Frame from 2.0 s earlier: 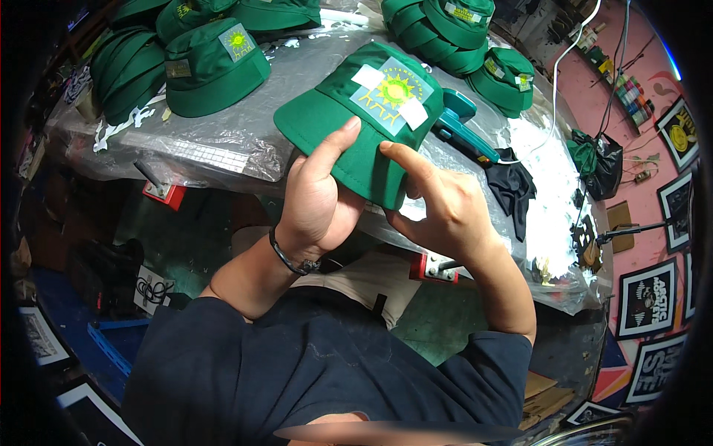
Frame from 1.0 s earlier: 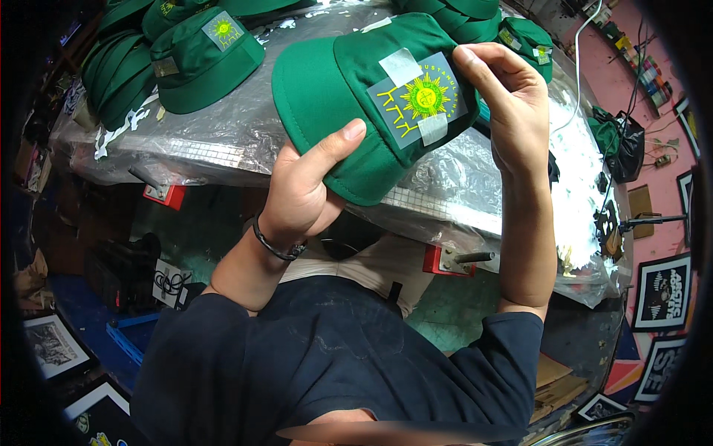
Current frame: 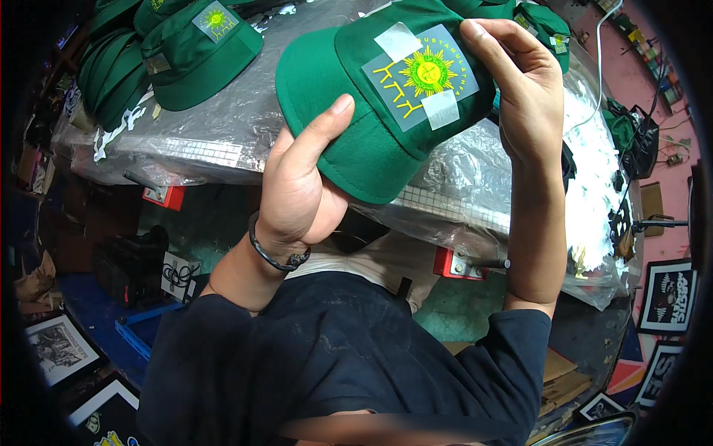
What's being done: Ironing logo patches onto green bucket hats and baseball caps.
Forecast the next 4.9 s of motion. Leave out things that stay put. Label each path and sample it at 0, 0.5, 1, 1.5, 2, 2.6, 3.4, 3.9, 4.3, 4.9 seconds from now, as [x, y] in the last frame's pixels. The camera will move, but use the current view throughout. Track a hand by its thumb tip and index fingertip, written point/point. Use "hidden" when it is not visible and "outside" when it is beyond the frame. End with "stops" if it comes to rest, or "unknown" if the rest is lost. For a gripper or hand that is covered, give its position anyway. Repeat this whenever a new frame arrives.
green bucket hat with taped sun logo: [384, 95] [385, 99] [382, 102] [382, 102] [368, 83] [377, 61] [341, 17] outside outside outside
teal mini iron: hidden hidden hidden hidden hidden hidden [483, 82] [498, 10] [460, 26] [458, 30]
left hand: [337, 99]/[368, 75] [360, 110]/[377, 79] [373, 114]/[377, 83] [391, 126]/[385, 90] [376, 104]/[376, 77] [363, 80]/[368, 54] [325, 23]/[327, 3] outside [397, 16]/[397, 16] [402, 26]/[402, 14]
right hand: [472, 34]/[461, 25] [480, 39]/[471, 31] [480, 41]/[472, 34] [479, 42]/[475, 38] [396, 192]/[403, 95] [406, 170]/[416, 74] [499, 112]/[508, 97] [484, 38]/[495, 39] [449, 61]/[475, 45] [444, 65]/[470, 47]

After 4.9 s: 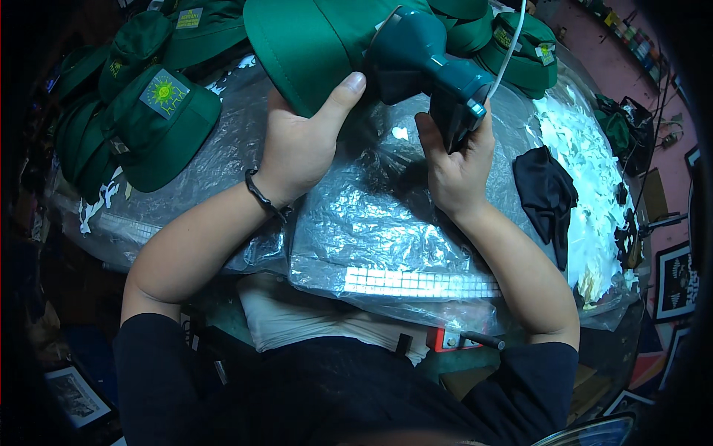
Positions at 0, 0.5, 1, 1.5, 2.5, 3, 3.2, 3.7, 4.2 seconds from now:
teal mini iron: [429, 69] [432, 71] [432, 71] [433, 70] [430, 70] [430, 70] [430, 71] [433, 72] [412, 70]

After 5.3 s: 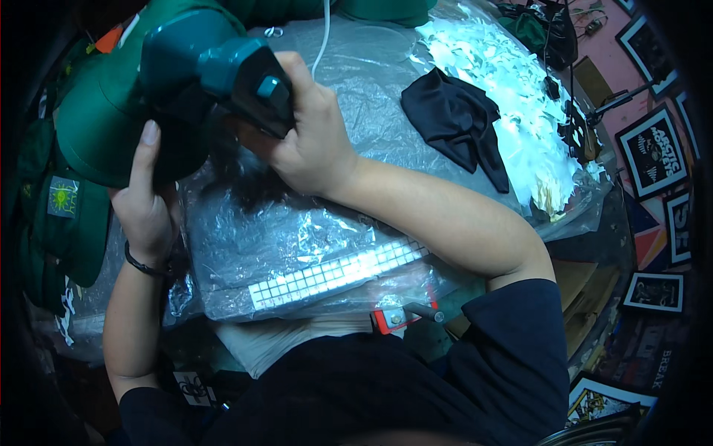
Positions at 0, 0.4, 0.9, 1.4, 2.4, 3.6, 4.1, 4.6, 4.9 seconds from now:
green bucket hat with taped sun logo: [128, 100] [118, 107] [125, 117] [150, 95] [172, 83] [150, 101] [164, 116] [163, 115] [173, 100]
teal mini iron: [214, 69] [217, 72] [240, 64] [282, 36] [300, 50] [315, 72] stops
left hand: [149, 137]/[151, 107] [150, 141]/[150, 113] [165, 129]/[163, 105] [159, 103]/[164, 85] [169, 101]/[176, 81] [150, 121]/[173, 92] [175, 188]/[219, 147] [175, 173]/[206, 132] [194, 152]/[206, 117]
right hand: [239, 125]/[258, 75] [239, 124]/[256, 70] [246, 122]/[257, 66] [271, 99]/[282, 68] [292, 87]/[301, 75] [273, 119]/[283, 58] [255, 198]/[205, 153] [249, 203]/[205, 154] [246, 194]/[211, 134]

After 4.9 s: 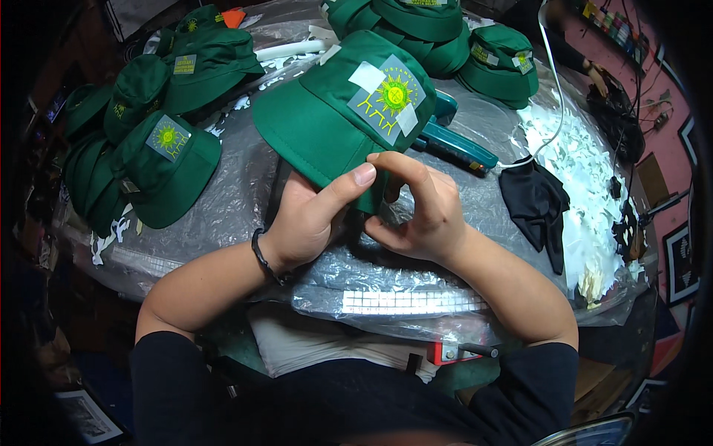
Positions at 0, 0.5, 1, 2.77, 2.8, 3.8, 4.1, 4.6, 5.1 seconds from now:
green bucket hat with taped sun logo: [348, 114] [340, 120] [352, 121] [365, 200] [361, 207] [290, 231] [296, 232] [296, 225] [296, 217]
left hand: [363, 166]/[374, 142] [366, 186]/[376, 163] [347, 182]/[376, 159] [360, 272]/[368, 209] [354, 280]/[366, 212] [311, 315]/[340, 267] [309, 316]/[365, 264] [331, 310]/[367, 281] [302, 274]/[326, 247]
right hand: [372, 214]/[377, 158] [369, 218]/[370, 168] [368, 223]/[376, 165] [450, 101]/[440, 102] [445, 101]/[435, 103] [379, 303]/[352, 286] [378, 295]/[364, 264] [369, 318]/[359, 276] [379, 300]/[362, 269]

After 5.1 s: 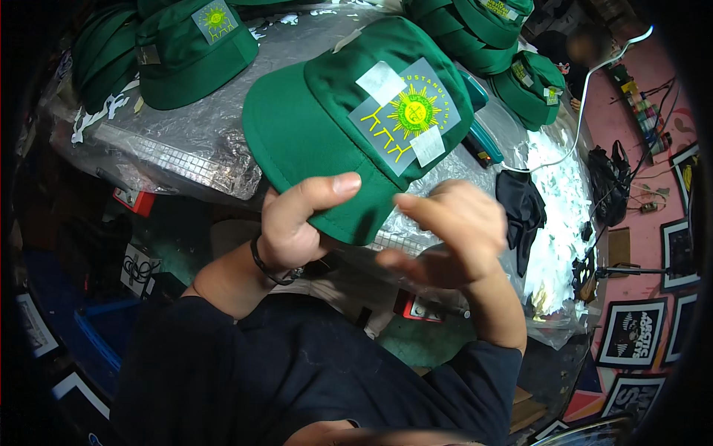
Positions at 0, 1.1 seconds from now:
green bucket hat with taped sun logo: [356, 125] [395, 157]
left hand: [341, 179]/[371, 162] [350, 178]/[389, 140]
right hand: [394, 229]/[402, 191] [455, 203]/[468, 180]

